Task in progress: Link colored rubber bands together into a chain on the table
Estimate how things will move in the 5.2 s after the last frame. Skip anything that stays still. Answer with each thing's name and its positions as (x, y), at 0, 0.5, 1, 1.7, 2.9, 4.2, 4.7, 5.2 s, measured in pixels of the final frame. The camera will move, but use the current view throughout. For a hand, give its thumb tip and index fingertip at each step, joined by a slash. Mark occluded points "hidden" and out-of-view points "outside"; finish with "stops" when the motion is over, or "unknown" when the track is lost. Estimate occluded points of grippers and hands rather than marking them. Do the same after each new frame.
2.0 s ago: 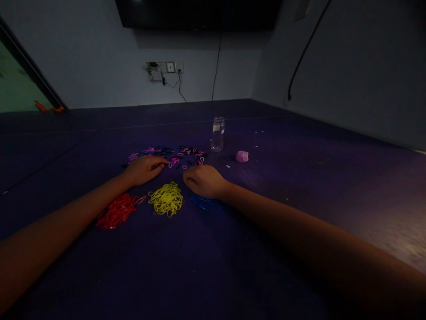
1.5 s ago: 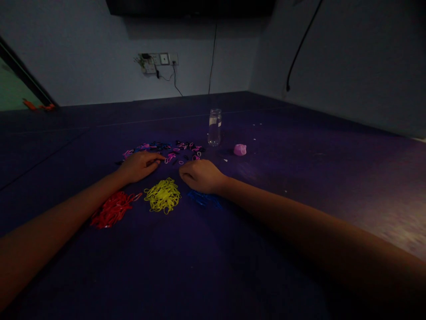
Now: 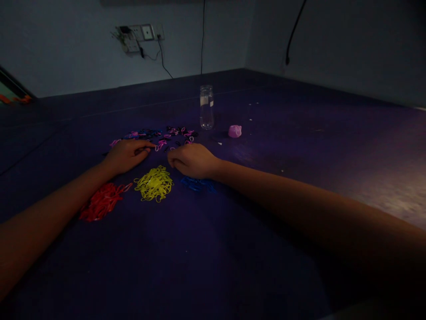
right hand: (173, 161)/(172, 168) (173, 161)/(171, 167) (171, 159)/(170, 164) (170, 156)/(169, 162) (169, 158)/(169, 162) (177, 158)/(171, 156) (172, 128)/(174, 155) (163, 172)/(170, 175)

